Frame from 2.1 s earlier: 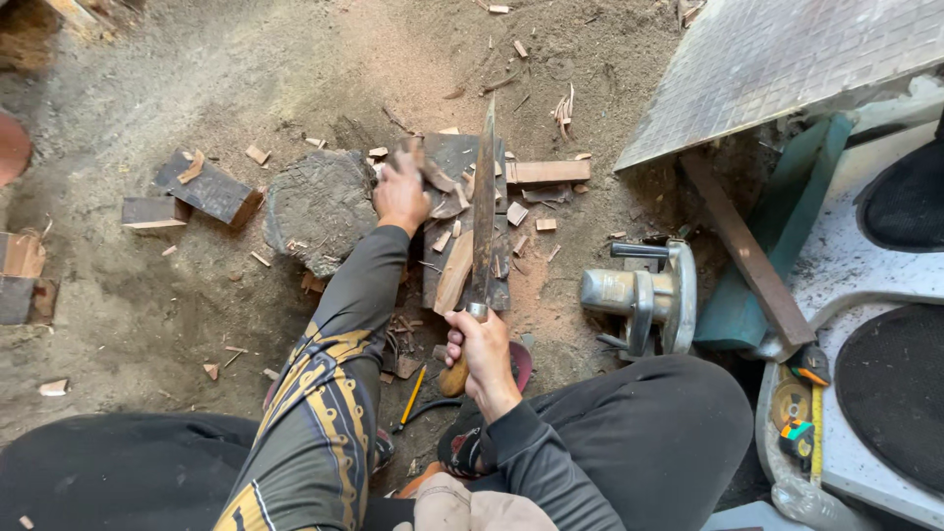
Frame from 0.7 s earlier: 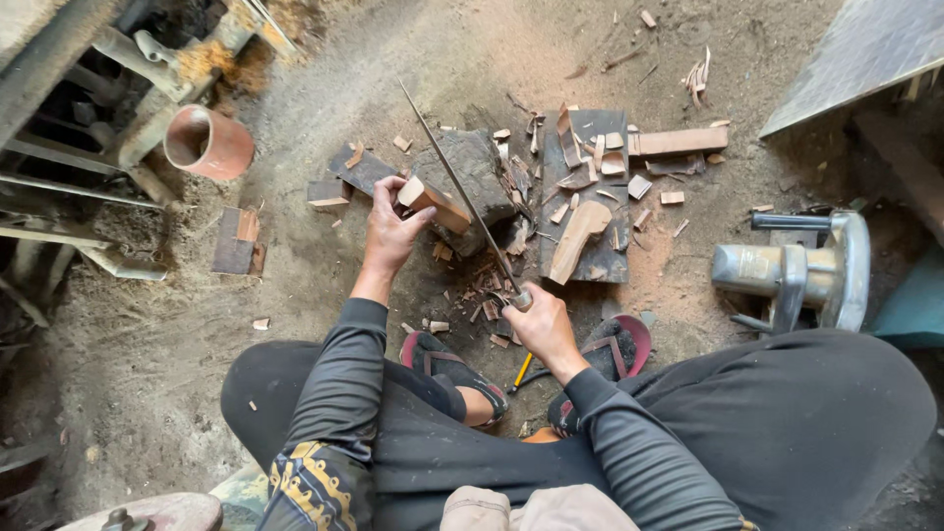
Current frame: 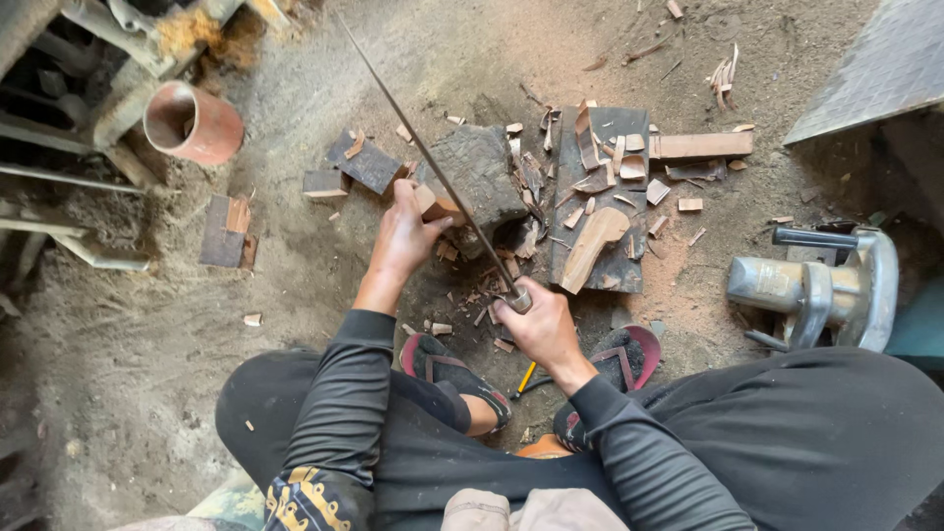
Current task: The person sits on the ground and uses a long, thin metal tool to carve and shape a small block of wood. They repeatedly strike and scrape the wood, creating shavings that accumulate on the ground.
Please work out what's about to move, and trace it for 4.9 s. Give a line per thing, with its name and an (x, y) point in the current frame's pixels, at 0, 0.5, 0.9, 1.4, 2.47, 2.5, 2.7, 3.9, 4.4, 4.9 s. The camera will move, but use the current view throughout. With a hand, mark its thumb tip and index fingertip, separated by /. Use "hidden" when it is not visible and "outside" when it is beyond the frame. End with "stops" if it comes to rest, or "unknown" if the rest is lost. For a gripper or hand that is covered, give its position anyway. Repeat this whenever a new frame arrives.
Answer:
long machete with wooden handle: (445, 183) (443, 184) (428, 176) (453, 155) (442, 180) (443, 181) (438, 171) (445, 186) (330, 156) (458, 187)
left hand: (450, 217)/(415, 191) (445, 224)/(420, 191) (452, 221)/(417, 190) (456, 220)/(422, 198) (448, 220)/(419, 195) (451, 219)/(420, 196) (451, 221)/(419, 197) (450, 218)/(421, 195) (437, 228)/(429, 214) (451, 217)/(426, 187)
right hand: (499, 305)/(509, 310) (489, 290)/(495, 286) (487, 286)/(490, 279) (494, 276)/(510, 288) (482, 282)/(486, 279) (480, 283)/(482, 280) (492, 284)/(496, 285) (485, 284)/(494, 284) (475, 280)/(490, 283) (485, 284)/(492, 284)

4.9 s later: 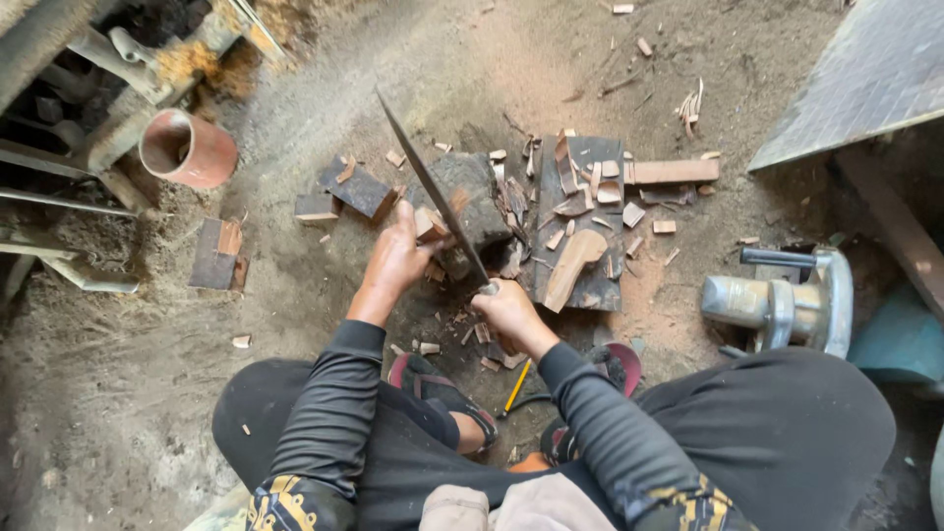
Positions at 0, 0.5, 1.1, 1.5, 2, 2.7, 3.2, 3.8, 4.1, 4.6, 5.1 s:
long machete with wooden handle: (445, 211) (467, 249) (441, 214) (446, 229) (459, 230) (448, 223) (465, 246) (459, 168) (463, 234) (469, 188) (456, 179)
left hand: (439, 239)/(416, 211) (433, 241)/(407, 195) (407, 209)/(417, 208) (408, 216)/(415, 211) (406, 218)/(416, 214) (409, 219)/(418, 214) (416, 222)/(423, 217) (415, 219)/(421, 217) (410, 226)/(418, 215) (415, 222)/(422, 219) (414, 216)/(422, 211)

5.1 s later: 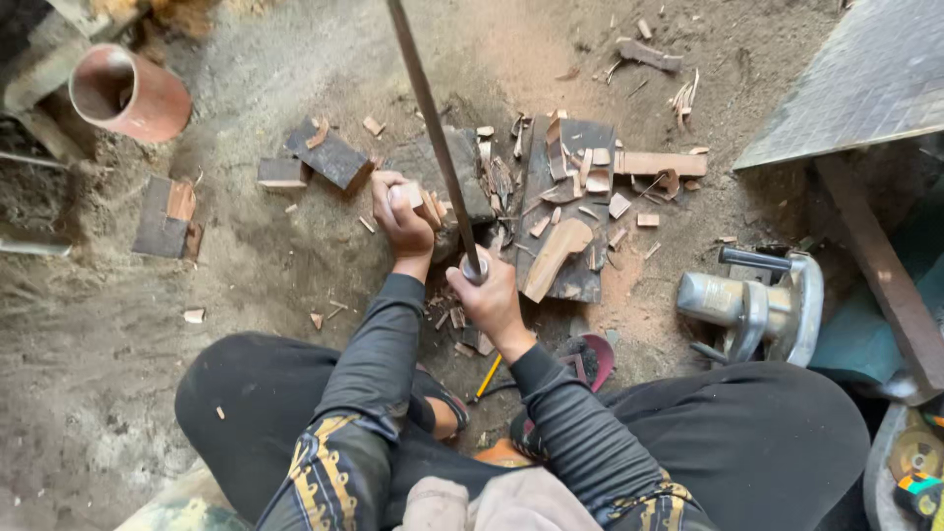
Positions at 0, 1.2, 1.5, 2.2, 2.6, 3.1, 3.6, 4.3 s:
long machete with wooden handle: (441, 152) (471, 223) (474, 224) (416, 138) (429, 189) (400, 185) (392, 152) (373, 153)
small wooden block workpiece: (420, 202) (399, 204) (412, 193) (416, 194) (410, 205) (404, 204) (409, 205) (415, 207)
left hand: (395, 189)/(403, 184) (387, 181)/(353, 159) (407, 205)/(406, 175) (407, 199)/(394, 182) (404, 216)/(382, 186) (404, 220)/(386, 196) stops
right hand: (456, 275)/(466, 282) (478, 299)/(485, 302) (474, 299)/(482, 302) (462, 276)/(475, 281) (460, 289)/(466, 279) (445, 289)/(454, 291) (451, 277)/(465, 282) (447, 276)/(461, 283)

